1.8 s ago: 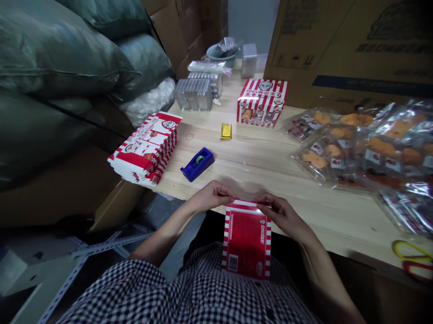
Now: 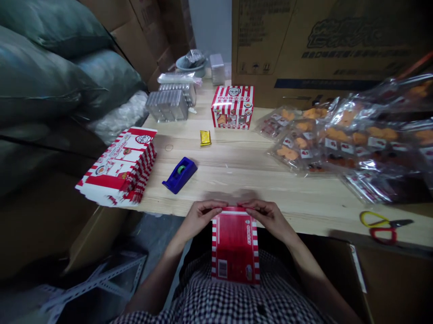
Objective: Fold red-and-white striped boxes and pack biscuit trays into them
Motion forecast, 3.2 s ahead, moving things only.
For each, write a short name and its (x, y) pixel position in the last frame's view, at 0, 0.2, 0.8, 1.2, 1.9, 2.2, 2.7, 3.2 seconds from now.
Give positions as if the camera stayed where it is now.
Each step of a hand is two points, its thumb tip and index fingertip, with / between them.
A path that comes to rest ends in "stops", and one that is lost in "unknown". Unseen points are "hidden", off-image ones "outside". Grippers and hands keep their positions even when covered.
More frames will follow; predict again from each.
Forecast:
red-and-white striped flat box: (235, 245) (234, 241) (235, 239) (238, 217) (242, 194) (248, 192) (243, 191) (244, 190)
left hand: (223, 209)/(227, 206) (224, 206)/(227, 201) (172, 182)/(171, 185) (167, 181)/(167, 184) (165, 191)/(166, 193) (176, 198)/(179, 196) (244, 183)/(220, 162) (241, 181)/(231, 167)
right hand: (248, 211)/(242, 210) (239, 205)/(233, 200) (242, 207)/(235, 200) (257, 202)/(254, 189) (263, 192)/(261, 182) (259, 193)/(253, 185) (252, 193)/(248, 187) (254, 190)/(245, 180)

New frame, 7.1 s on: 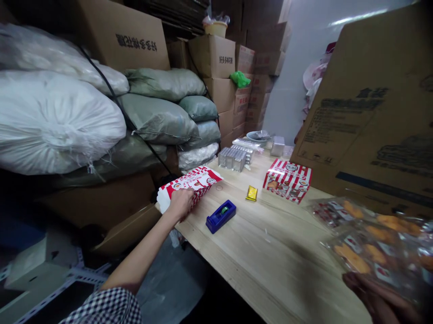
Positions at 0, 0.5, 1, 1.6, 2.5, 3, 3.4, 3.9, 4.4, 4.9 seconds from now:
red-and-white striped flat box: (189, 184) (206, 172) (290, 276) (295, 287) (282, 317) (278, 319) (280, 317) outside outside outside
left hand: (189, 197)/(190, 197) (192, 187)/(195, 182) (276, 267)/(270, 243) (289, 281)/(286, 269) (272, 257)/(264, 237) (267, 259)/(266, 249) (267, 259)/(267, 253) (262, 263)/(262, 267) (262, 268)/(266, 261) (264, 270)/(267, 266)

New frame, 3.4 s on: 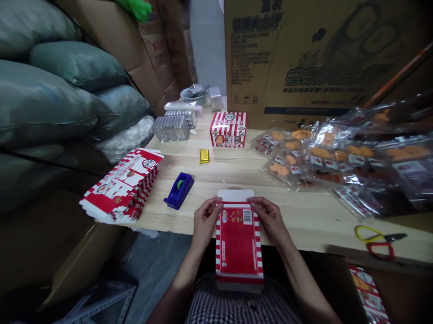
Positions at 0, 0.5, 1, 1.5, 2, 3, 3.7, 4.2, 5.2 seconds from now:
red-and-white striped flat box: (238, 239) (236, 249) (237, 253) (237, 252) (238, 249) (239, 249) (241, 254) (236, 240) (231, 246)
left hand: (221, 207)/(221, 202) (220, 212)/(222, 213) (221, 215)/(224, 207) (223, 215)/(226, 209) (225, 211)/(230, 206) (230, 210)/(233, 210) (230, 219)/(236, 215) (220, 220)/(230, 214) (230, 238)/(234, 228)
right hand: (252, 205)/(249, 202) (246, 212)/(245, 212) (245, 215)/(241, 206) (246, 212)/(242, 208) (240, 209)/(236, 205) (245, 210)/(241, 207) (254, 221)/(246, 216) (252, 215)/(245, 212) (238, 235)/(236, 228)

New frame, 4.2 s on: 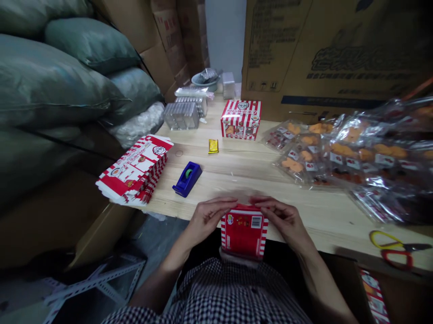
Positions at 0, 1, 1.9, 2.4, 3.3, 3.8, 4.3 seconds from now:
red-and-white striped flat box: (244, 233) (237, 238) (239, 240) (238, 241) (238, 232) (242, 222) (241, 201)
left hand: (228, 212)/(239, 207) (236, 230)/(241, 220) (237, 230)/(242, 224) (234, 227)/(239, 222) (189, 188)/(184, 181) (179, 183)/(180, 186) (174, 195)/(174, 198)
right hand: (262, 211)/(254, 206) (245, 228)/(243, 221) (245, 228)/(246, 225) (247, 231)/(242, 225) (254, 201)/(252, 197) (264, 200)/(262, 192) (267, 192)/(269, 182)

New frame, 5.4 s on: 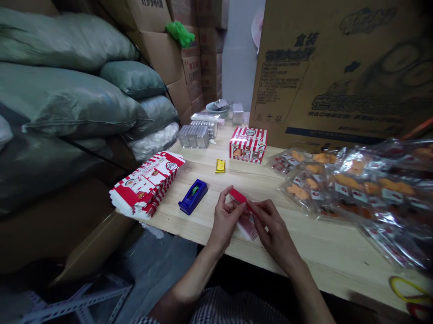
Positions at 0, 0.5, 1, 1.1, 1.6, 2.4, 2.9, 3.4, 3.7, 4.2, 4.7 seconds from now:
red-and-white striped flat box: (244, 214) (261, 208) (258, 224) (252, 223) (253, 219) (252, 221) stops
clear wrapped biscuit tray: hidden hidden hidden hidden (356, 190) (361, 191) (300, 193) (247, 202) (213, 199) (192, 213) (201, 229)
left hand: (245, 202)/(233, 186) (238, 207)/(229, 194) (242, 213)/(242, 214) (241, 208)/(234, 214) (238, 211)/(241, 201) (239, 226)/(241, 220) (266, 225)/(254, 200) (226, 235)/(203, 207) (217, 228)/(223, 203) (180, 221)/(178, 214) (191, 226)/(182, 212)
right hand: (255, 217)/(246, 200) (289, 204)/(287, 193) (291, 223)/(289, 214) (283, 227)/(281, 220) (280, 226)/(282, 220) (380, 202)/(389, 205) (326, 221)/(338, 209) (270, 222)/(279, 209) (222, 235)/(232, 214) (247, 242)/(241, 202) (249, 246)/(237, 206)

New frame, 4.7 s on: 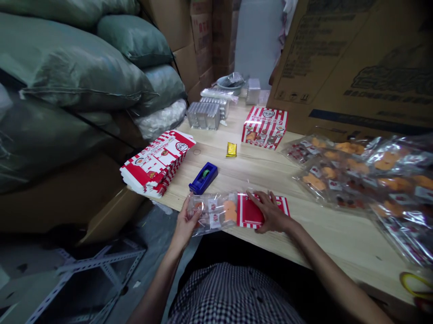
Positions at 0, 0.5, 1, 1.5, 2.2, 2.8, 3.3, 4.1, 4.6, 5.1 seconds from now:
red-and-white striped flat box: (261, 211) (264, 212) (267, 214) (266, 214) (268, 211) (268, 211) (265, 211) (277, 213) (272, 214) (269, 213)
clear wrapped biscuit tray: (213, 212) (219, 213) (222, 211) (223, 208) (232, 205) (240, 203) (240, 204) (289, 198) (283, 200) (279, 204)
left hand: (202, 209)/(192, 194) (210, 207)/(202, 190) (213, 206)/(207, 187) (211, 203)/(208, 183) unknown
right hand: (258, 231)/(248, 192) (261, 233)/(249, 196) (262, 233)/(252, 196) (262, 234)/(251, 197) (262, 230)/(253, 195) (262, 229)/(254, 195) (258, 229)/(252, 195) (299, 214)/(321, 199) (294, 216)/(298, 206) (287, 216)/(286, 213)

